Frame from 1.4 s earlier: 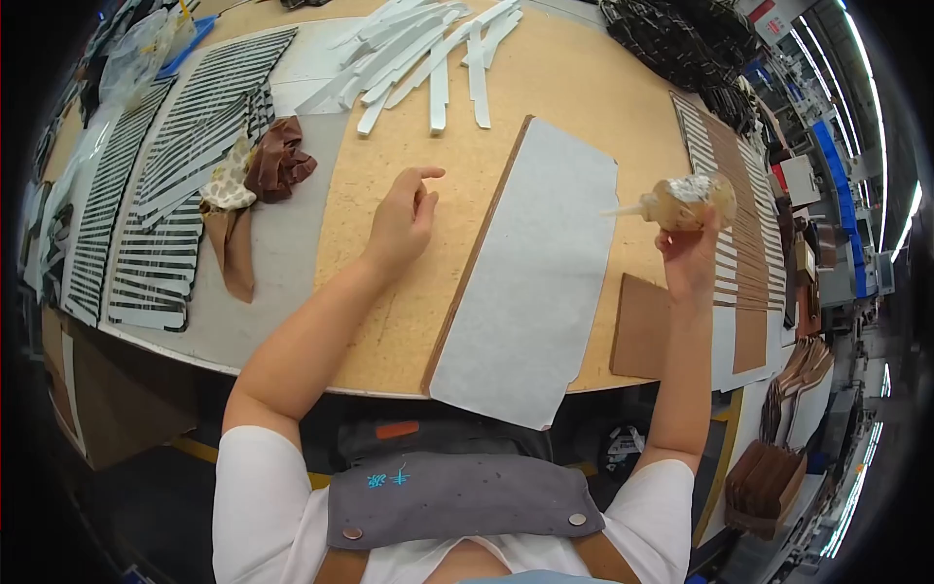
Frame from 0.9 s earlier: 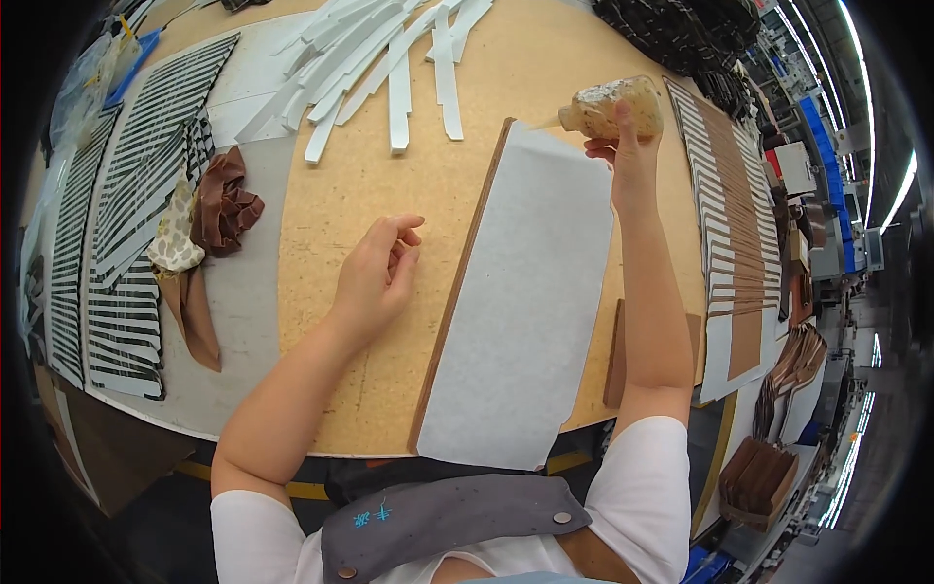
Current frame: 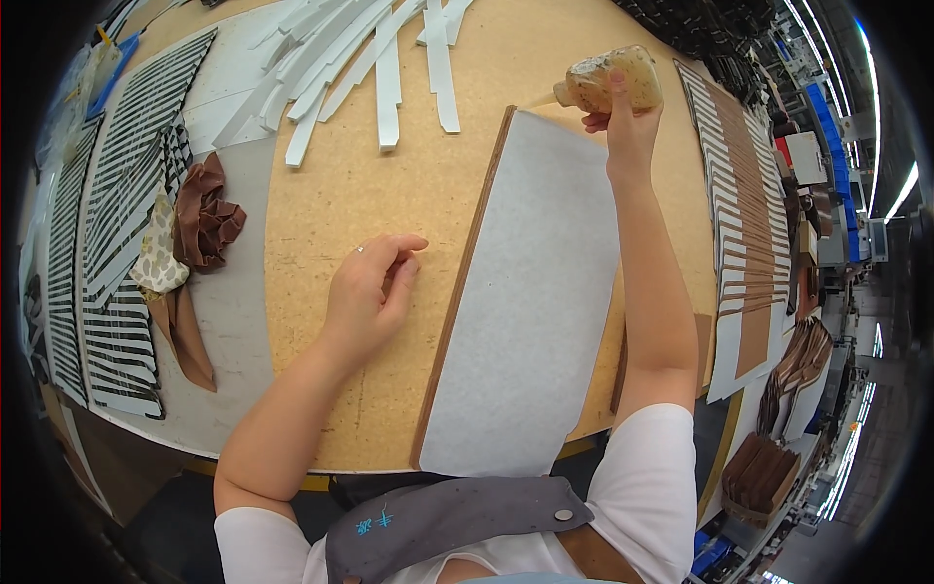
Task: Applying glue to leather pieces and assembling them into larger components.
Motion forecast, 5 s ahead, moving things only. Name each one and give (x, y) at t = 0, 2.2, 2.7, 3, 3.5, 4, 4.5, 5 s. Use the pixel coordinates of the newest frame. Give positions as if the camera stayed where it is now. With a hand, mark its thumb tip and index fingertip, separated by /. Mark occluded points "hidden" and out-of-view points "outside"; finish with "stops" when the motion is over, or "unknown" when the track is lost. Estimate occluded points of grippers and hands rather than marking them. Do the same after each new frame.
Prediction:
translucent glue squeeze bottle: (610, 82) (594, 122) (600, 115) (590, 140) (589, 164) (584, 186) (570, 226) (549, 288)
right hand: (617, 70)/(610, 81) (609, 109)/(601, 114) (614, 104)/(607, 107) (606, 128)/(596, 130) (606, 154)/(599, 151) (601, 176)/(593, 171) (587, 217)/(578, 209) (564, 286)/(557, 265)

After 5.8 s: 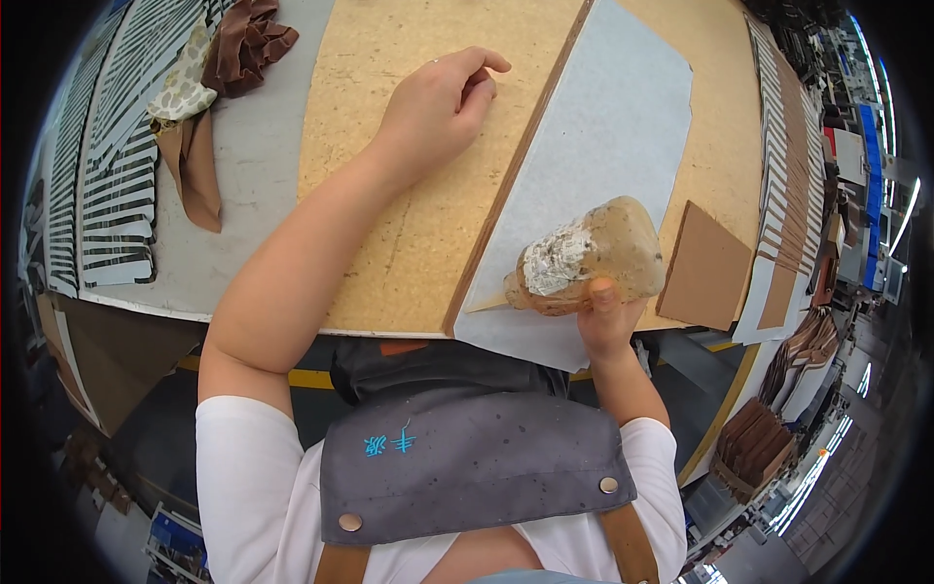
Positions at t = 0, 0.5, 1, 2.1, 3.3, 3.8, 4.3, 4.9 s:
translucent glue squeeze bottle: (587, 260) (622, 255) (595, 260) (794, 288) (761, 227) (763, 233) (771, 246) (783, 262)
left hand: (484, 88)/(496, 74) (488, 88)/(498, 72) (484, 82)/(495, 71) (586, 224)/(601, 192) (669, 267)/(681, 231) (669, 267)/(680, 226) stops
right hand: (582, 286)/(612, 226) (652, 281)/(625, 229) (616, 287)/(613, 234) (810, 307)/(793, 271) (722, 230)/(781, 214) (726, 235)/(781, 218) (743, 246)/(790, 237) (764, 259)/(799, 259)

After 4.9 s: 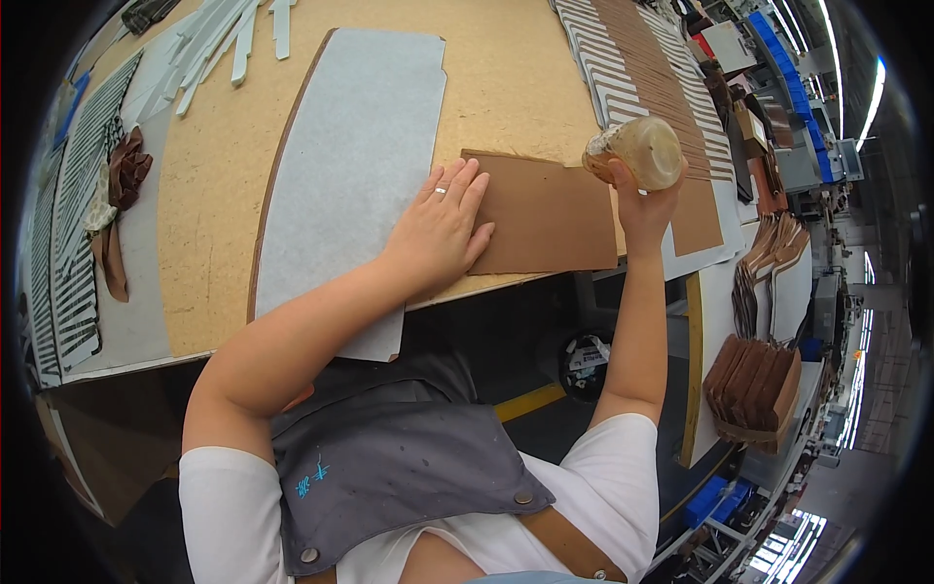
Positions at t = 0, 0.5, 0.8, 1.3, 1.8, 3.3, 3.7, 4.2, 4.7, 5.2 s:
translucent glue squeeze bottle: (635, 153) (666, 164) (706, 176) (683, 161) (636, 210) hidden (634, 214) stops
brown rectangular leather piece: (540, 213) (540, 213) (540, 213) (540, 213) (540, 213) (598, 170) (692, 54) (532, 4) (316, 83) (286, 116)
left hand: (485, 224)/(478, 175) (484, 225)/(477, 176) (485, 224)/(479, 176) (454, 222)/(457, 184) (375, 269)/(381, 238) (499, 250)/(506, 214) (524, 259)/(527, 233) (418, 213)/(424, 196) (310, 251)/(339, 289) (257, 190)/(305, 176)
right hand: (605, 162)/(658, 141) (647, 165)/(686, 158) (706, 172)/(727, 169) (684, 146)/(702, 122) (623, 195)/(657, 170) (623, 137)/(613, 130) (784, 79)/(762, 61) outside outside outside

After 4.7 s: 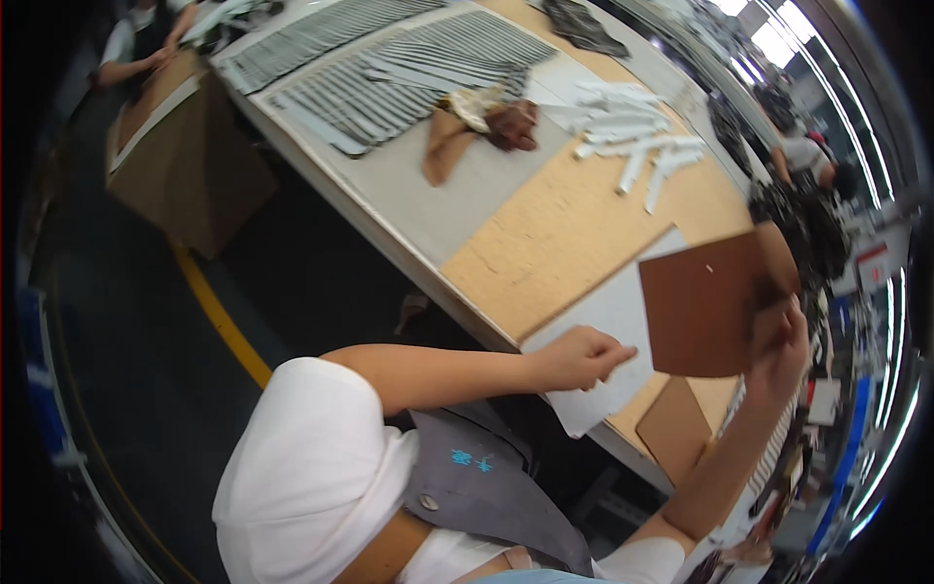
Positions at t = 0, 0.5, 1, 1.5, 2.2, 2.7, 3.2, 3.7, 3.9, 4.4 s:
brown rectangular leather piece: (715, 304) (700, 303) (655, 290) (647, 295) (695, 391) (642, 328) (627, 320) (617, 329) (626, 322) (627, 324)
left hand: (634, 355)/(610, 381) (633, 293)/(642, 311) (633, 239)/(624, 234) (655, 246)/(653, 237) (607, 393)/(637, 382) (599, 384)/(612, 341) (590, 377)/(594, 339) unknown
right hand: (796, 315)/(790, 295) (774, 313)/(765, 288) (698, 342)/(695, 326) (684, 333)/(672, 311) (747, 396)/(751, 388) (691, 294)/(688, 289) (667, 283)/(665, 279) (665, 284)/(666, 274) stops

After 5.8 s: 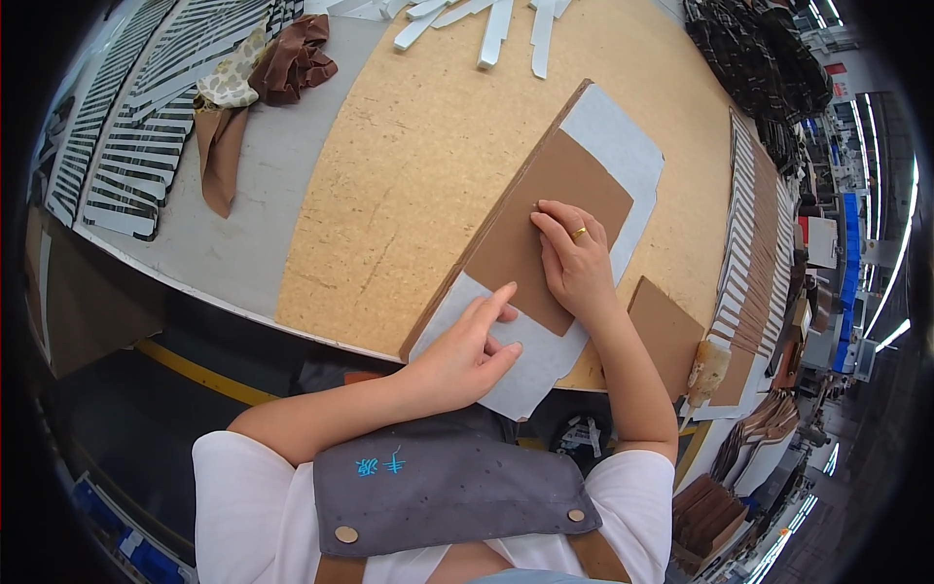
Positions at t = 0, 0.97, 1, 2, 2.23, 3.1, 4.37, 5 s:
translucent glue squeeze bottle: (708, 371) (708, 371) (708, 371) (704, 372) (703, 368) (681, 157) (651, 123) (638, 146)
left hand: (514, 350)/(512, 295) (515, 334)/(525, 289) (515, 334)/(525, 289) (485, 215)/(493, 202) (483, 241)/(496, 231) (473, 231)/(495, 219) (478, 251)/(500, 245) (471, 209)/(485, 207)
right hand: (549, 241)/(539, 218) (529, 231)/(522, 211) (532, 224)/(526, 203) (731, 353)/(738, 360) (698, 355)/(717, 365) (704, 162)/(673, 155) (657, 122)/(658, 126) (645, 145)/(643, 147)

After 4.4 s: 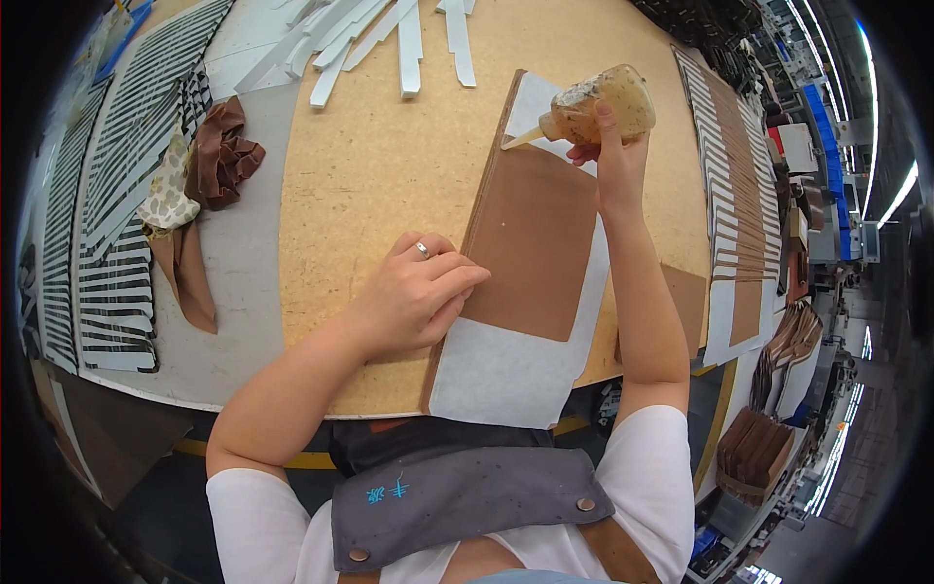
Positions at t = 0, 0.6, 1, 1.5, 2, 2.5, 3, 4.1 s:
translucent glue squeeze bottle: (598, 108) (591, 137) (579, 166) (564, 213) (575, 225) (603, 160) (604, 145) (699, 227)
left hand: (461, 289)/(481, 278) (442, 251)/(454, 245) (436, 242)/(449, 236) (436, 241)/(449, 235) (436, 239)/(449, 233) (433, 237)/(445, 231) (435, 237)/(446, 231) (437, 252)/(439, 218)
right hand: (603, 100)/(606, 99) (597, 129)/(596, 126) (587, 158)/(578, 156) (573, 210)/(560, 201) (580, 225)/(560, 212) (608, 153)/(596, 149) (603, 137)/(600, 134) (731, 220)/(681, 199)

